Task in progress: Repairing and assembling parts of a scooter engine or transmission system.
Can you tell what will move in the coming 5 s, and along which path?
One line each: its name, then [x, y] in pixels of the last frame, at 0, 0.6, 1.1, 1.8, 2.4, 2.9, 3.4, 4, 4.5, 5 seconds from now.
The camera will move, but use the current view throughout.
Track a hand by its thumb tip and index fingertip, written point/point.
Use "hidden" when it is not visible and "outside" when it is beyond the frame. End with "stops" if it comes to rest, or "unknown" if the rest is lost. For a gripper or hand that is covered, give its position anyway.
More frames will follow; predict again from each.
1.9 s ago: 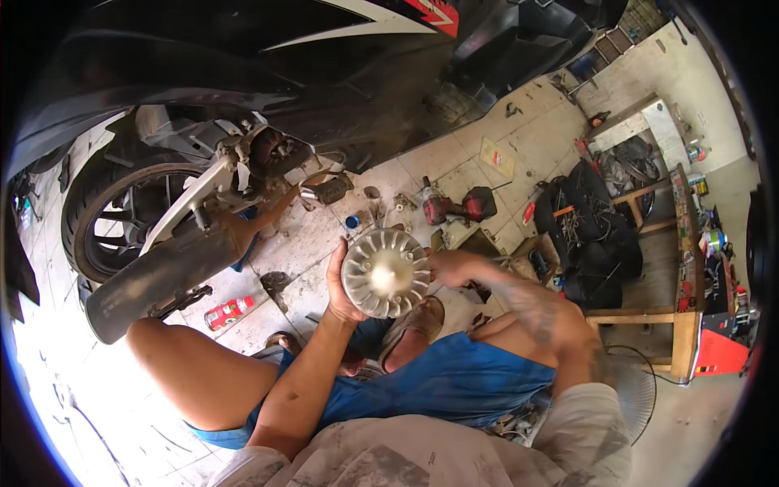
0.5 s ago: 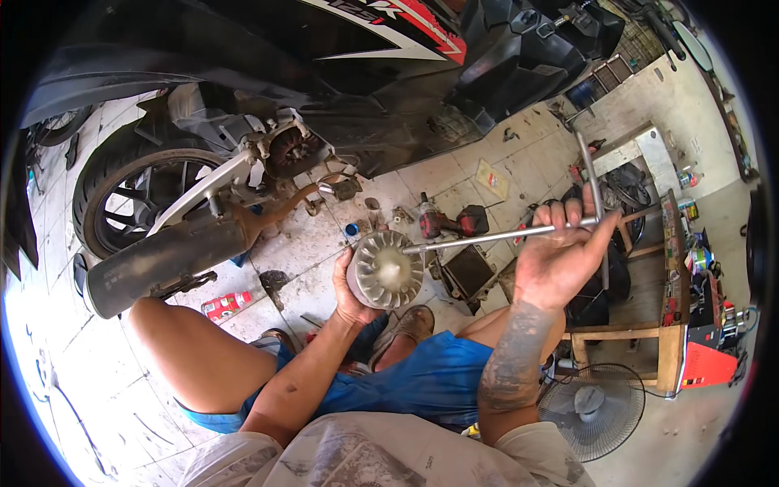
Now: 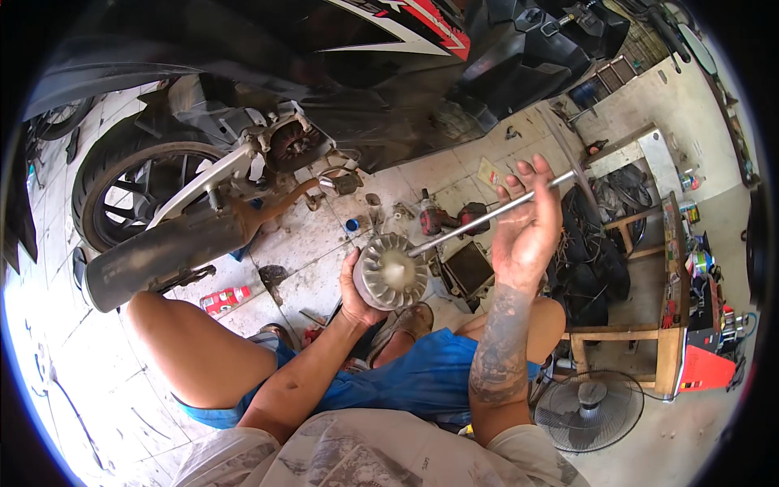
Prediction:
finned cooling fan: [393, 272] [393, 272] [397, 274] [404, 277] [407, 276] [402, 276] [396, 265] [391, 268] [381, 260] [327, 238]
round metal flywheel rotor: [360, 276] [360, 278] [364, 280] [372, 284] [375, 284] [371, 283] [363, 273] [359, 275] [351, 269] [328, 262]
T-handle socket wrench: [499, 211] [494, 209] [506, 241] [463, 223] [460, 212] [469, 228] [496, 264] [470, 237] [472, 236] [456, 250]
left hand: [350, 250]/[392, 245] [351, 250]/[394, 247] [359, 249]/[397, 246] [365, 252]/[407, 249] [367, 252]/[407, 250] [364, 251]/[405, 249] [354, 245]/[399, 238] [351, 246]/[393, 241] [342, 240]/[383, 234] [287, 228]/[322, 213]
right hand: [553, 172]/[535, 167] [548, 174]/[542, 150] [635, 205]/[592, 232] [568, 162]/[529, 193] [548, 181]/[507, 167] [587, 195]/[547, 175] [632, 238]/[585, 245] [552, 179]/[528, 193] [553, 184]/[533, 191] [504, 187]/[475, 197]

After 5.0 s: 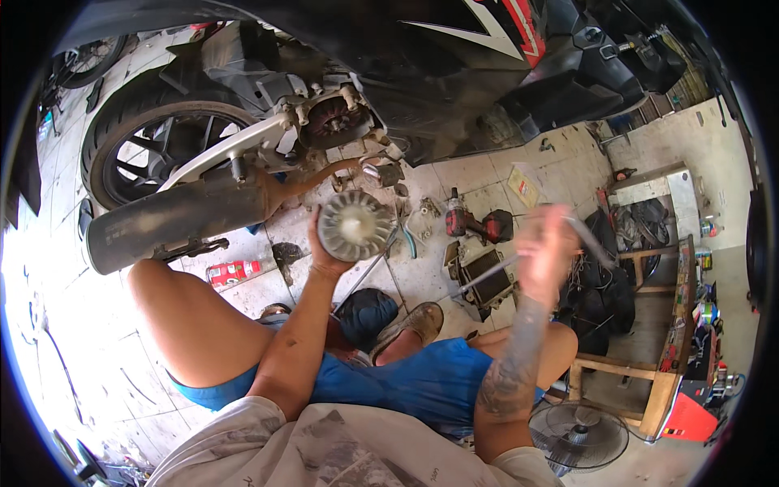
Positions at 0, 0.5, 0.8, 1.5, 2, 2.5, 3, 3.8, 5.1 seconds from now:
finned cooling fan: [354, 225] [325, 220] [342, 227] [417, 261] [400, 260] [403, 269] [406, 278] stops
round metal flywheel rotor: [350, 251] [330, 241] [319, 236] [348, 232] [348, 225] [382, 234] [352, 235] [429, 245] [434, 264]
T-handle socket wrench: [499, 268] [364, 289] stops
dark cloth rag: hidden hidden hidden hidden hidden hidden hidden [472, 267] [476, 243]
left hand: [312, 208]/[352, 198] [284, 208]/[316, 194] [305, 213]/[336, 203] [318, 210]/[357, 206] [319, 201]/[354, 196] [343, 180]/[360, 193] [299, 205]/[350, 198] [386, 219]/[434, 219] [439, 254]/[461, 229]
right hand: [553, 209]/[520, 212] [362, 284]/[364, 276] [343, 249]/[373, 203] [395, 269]/[424, 247] [387, 240]/[402, 239] [426, 219]/[379, 210] [387, 241]/[393, 246] [471, 261]/[462, 256] [493, 251]/[481, 244]

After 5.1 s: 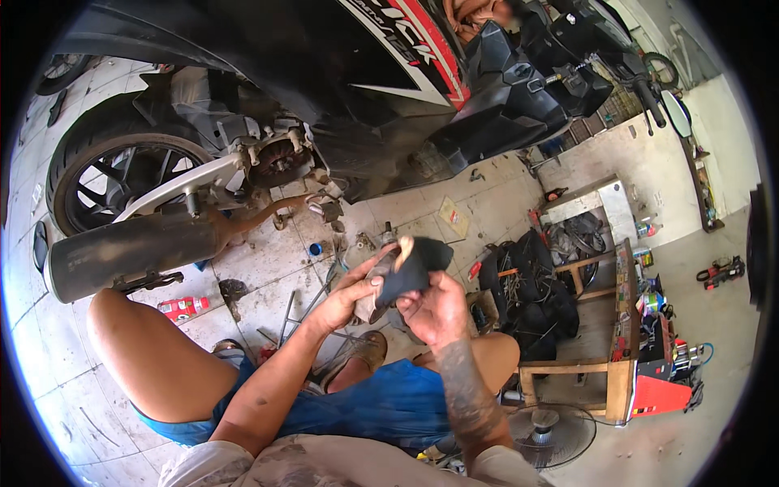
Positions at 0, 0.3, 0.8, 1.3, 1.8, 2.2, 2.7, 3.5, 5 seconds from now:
round metal flywheel rotor: [375, 290] [380, 278] [363, 286] [319, 266] [295, 232] [296, 190] [292, 175] [291, 167] [278, 165]
dark cloth rag: [411, 268] [464, 257] [377, 329] [309, 345] hidden hidden hidden hidden hidden
left hand: [379, 280]/[397, 257] [367, 240]/[398, 248] [359, 263]/[380, 262] [289, 247]/[326, 239] [264, 228]/[293, 211] [262, 197]/[282, 190] [277, 170]/[281, 171] [271, 167]/[281, 169] [274, 174]/[282, 179]
right hand: [428, 274]/[416, 269] [457, 281]/[458, 259] [386, 332]/[371, 327] [334, 337]/[349, 281] [302, 240]/[318, 206] [292, 191]/[309, 173] [287, 173]/[295, 163] [292, 155]/[287, 159] [354, 244]/[354, 243]

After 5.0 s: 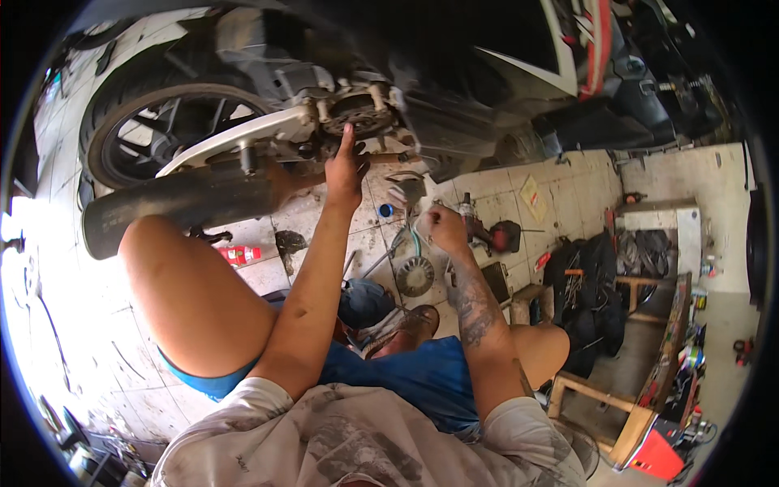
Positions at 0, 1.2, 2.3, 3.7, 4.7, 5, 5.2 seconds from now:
small metal nut: hidden [446, 221] hidden hidden hidden [386, 201] [381, 199]
left hand: [354, 131]/[364, 135] [386, 241]/[378, 244] [365, 164]/[369, 169] [362, 137]/[360, 136] [360, 135]/[359, 141] [367, 130]/[373, 140] [362, 130]/[372, 132]
right hand: [432, 216]/[433, 214] [443, 221]/[448, 218] [399, 192]/[398, 199] [370, 129]/[374, 132] [372, 207]/[372, 205] [384, 197]/[388, 191] [384, 190]/[387, 185]

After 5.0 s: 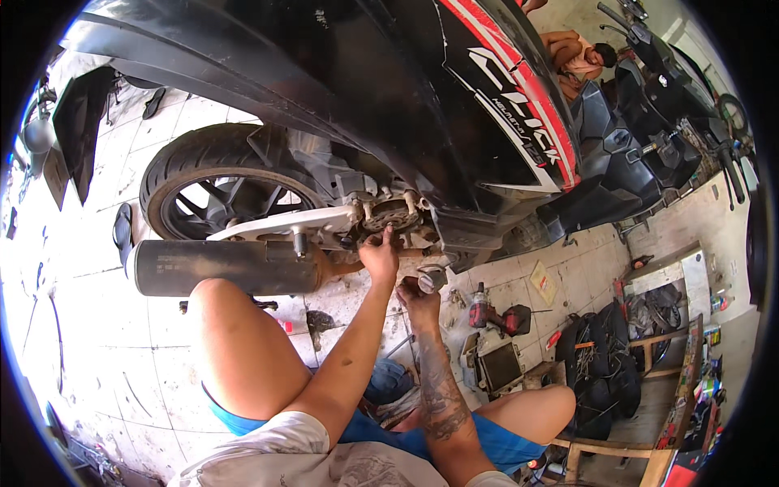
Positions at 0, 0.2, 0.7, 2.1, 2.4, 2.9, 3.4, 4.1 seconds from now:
small metal nut: [403, 289] [399, 287] [392, 229] [390, 226] [383, 227] [387, 226] hidden hidden
left hand: [388, 227]/[392, 236] [383, 226]/[391, 228] [377, 230]/[394, 229] [368, 232]/[383, 229] [359, 230]/[370, 230] [363, 230]/[377, 229] [362, 231]/[379, 230] [361, 217]/[371, 219]
right hand: [401, 285]/[404, 280] [402, 279]/[404, 274] [389, 231]/[399, 229] [385, 226]/[396, 225] [391, 223]/[379, 226] [393, 222]/[390, 225] [393, 225]/[379, 229] [534, 336]/[540, 334]

